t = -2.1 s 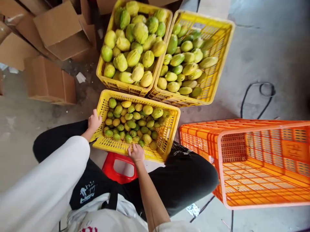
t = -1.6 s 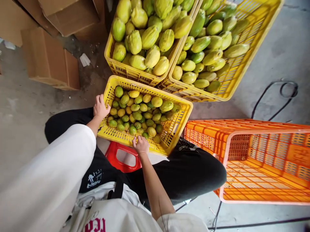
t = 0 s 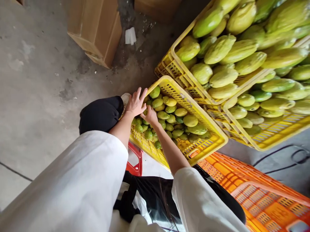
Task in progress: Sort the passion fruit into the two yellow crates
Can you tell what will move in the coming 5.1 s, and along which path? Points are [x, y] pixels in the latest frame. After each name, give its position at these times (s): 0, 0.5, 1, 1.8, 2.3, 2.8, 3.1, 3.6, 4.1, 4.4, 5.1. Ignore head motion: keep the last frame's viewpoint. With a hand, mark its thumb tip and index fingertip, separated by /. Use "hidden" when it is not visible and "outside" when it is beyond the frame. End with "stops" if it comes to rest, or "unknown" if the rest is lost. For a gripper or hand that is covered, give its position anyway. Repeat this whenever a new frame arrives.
large light-green passion fruit: [155, 92] [155, 92] [158, 89] [156, 95] [158, 138] [162, 135] [163, 130] [161, 125] [164, 130] [160, 130] [177, 145]
small darker green passion fruit: hidden hidden hidden hidden hidden [212, 174] [199, 164] [212, 169] [215, 170] [212, 168] [210, 168]
left hand: [146, 104]/[146, 88] [143, 104]/[145, 85] [156, 94]/[162, 92] [151, 101]/[160, 95] [172, 133]/[169, 133] [169, 126]/[174, 131] [172, 126]/[175, 130] [165, 120]/[173, 123] [172, 129]/[171, 125] [168, 129]/[171, 125] [183, 148]/[184, 137]
right hand: [144, 111]/[146, 107] [158, 143]/[162, 143] [158, 142]/[160, 140] [158, 137]/[157, 135] unknown

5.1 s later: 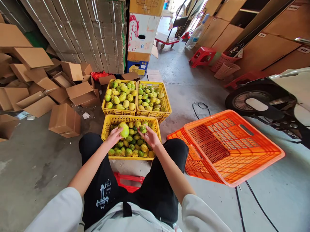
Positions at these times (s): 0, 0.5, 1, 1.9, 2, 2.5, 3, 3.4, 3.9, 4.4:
large light-green passion fruit: [124, 131] [117, 130] [119, 131] [124, 134] [122, 133] [120, 131] stops
left hand: [124, 128]/[123, 126] [116, 123]/[119, 124] [119, 125]/[121, 125] [125, 129]/[125, 128] [124, 127]/[124, 128] [116, 125]/[121, 126] [119, 125]/[121, 123] [118, 123]/[122, 125] [121, 126]/[122, 125] [121, 124]/[124, 126]

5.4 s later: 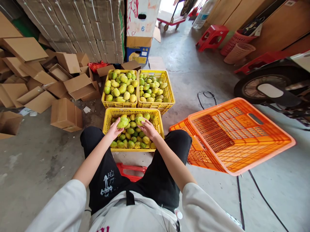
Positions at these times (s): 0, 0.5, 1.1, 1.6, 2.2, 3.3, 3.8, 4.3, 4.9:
large light-green passion fruit: [123, 123] [126, 124] [125, 124] [125, 123] [126, 122] [129, 130] [128, 125] [128, 127] [125, 125]
left hand: [121, 117]/[121, 120] [125, 120]/[123, 121] [125, 120]/[123, 120] [127, 122]/[123, 118] [130, 124]/[123, 118] [134, 130]/[131, 126] [127, 121]/[125, 123] [128, 123]/[125, 123] [126, 123]/[124, 121]

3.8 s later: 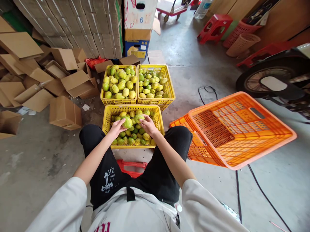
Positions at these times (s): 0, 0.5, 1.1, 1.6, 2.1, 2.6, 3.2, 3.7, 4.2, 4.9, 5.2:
large light-green passion fruit: [127, 122] [127, 125] [125, 122] [126, 122] [127, 122] [123, 122] [124, 122] [123, 125] [122, 125] [119, 122] [118, 123]
small darker green passion fruit: [139, 119] [139, 119] [139, 120] [138, 120] [138, 119] [140, 116] [140, 119] [144, 122] [147, 121] [145, 121] [145, 120]
left hand: [126, 118]/[125, 120] [127, 120]/[124, 121] [126, 120]/[123, 119] [127, 120]/[123, 118] [128, 120]/[124, 118] [126, 119]/[121, 118] [125, 118]/[121, 120] [126, 120]/[123, 120] [125, 118]/[123, 120] [116, 114]/[117, 117] [116, 114]/[119, 117]
right hand: [140, 120]/[143, 116] [141, 117]/[139, 116] [140, 120]/[142, 116] [139, 119]/[140, 116] [140, 120]/[143, 118] [142, 117]/[142, 113] [140, 119]/[142, 116] [144, 116]/[144, 117] [148, 115]/[146, 116] [144, 117]/[145, 116] [147, 115]/[145, 115]

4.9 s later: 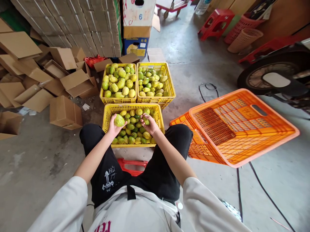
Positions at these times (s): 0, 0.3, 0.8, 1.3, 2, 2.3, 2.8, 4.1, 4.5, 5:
left hand: [116, 113]/[117, 116] [117, 113]/[119, 116] [119, 115]/[121, 116] [121, 118]/[122, 117] [122, 118]/[123, 117] [122, 117]/[122, 117] [120, 117]/[121, 118] [120, 114]/[123, 115] [123, 116]/[125, 118] [125, 120]/[126, 119]
right hand: [144, 116]/[145, 115] [147, 113]/[145, 114] [144, 116]/[145, 115] [148, 114]/[146, 114] [142, 116]/[143, 115] [148, 113]/[146, 111] [142, 121]/[142, 117] [141, 123]/[142, 119] [146, 116]/[144, 115] [145, 116]/[147, 115]

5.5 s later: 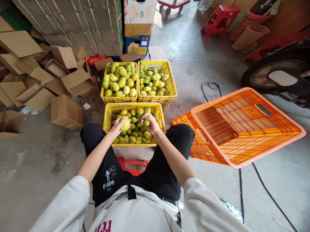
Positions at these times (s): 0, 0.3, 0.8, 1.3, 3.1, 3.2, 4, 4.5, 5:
large light-green passion fruit: [124, 124] [124, 121] [131, 130] hidden [128, 132] [128, 130] [121, 127] [114, 128] [134, 132]
small darker green passion fruit: [146, 122] [144, 123] [143, 135] [140, 133] hidden hidden [140, 128] [137, 124] [143, 125]
left hand: [128, 120]/[127, 118] [125, 115]/[126, 116] [132, 124]/[135, 127] unknown
right hand: [144, 117]/[146, 117] [144, 117]/[141, 117] [137, 129]/[136, 132] [137, 123]/[135, 126] [131, 127]/[131, 128] unknown

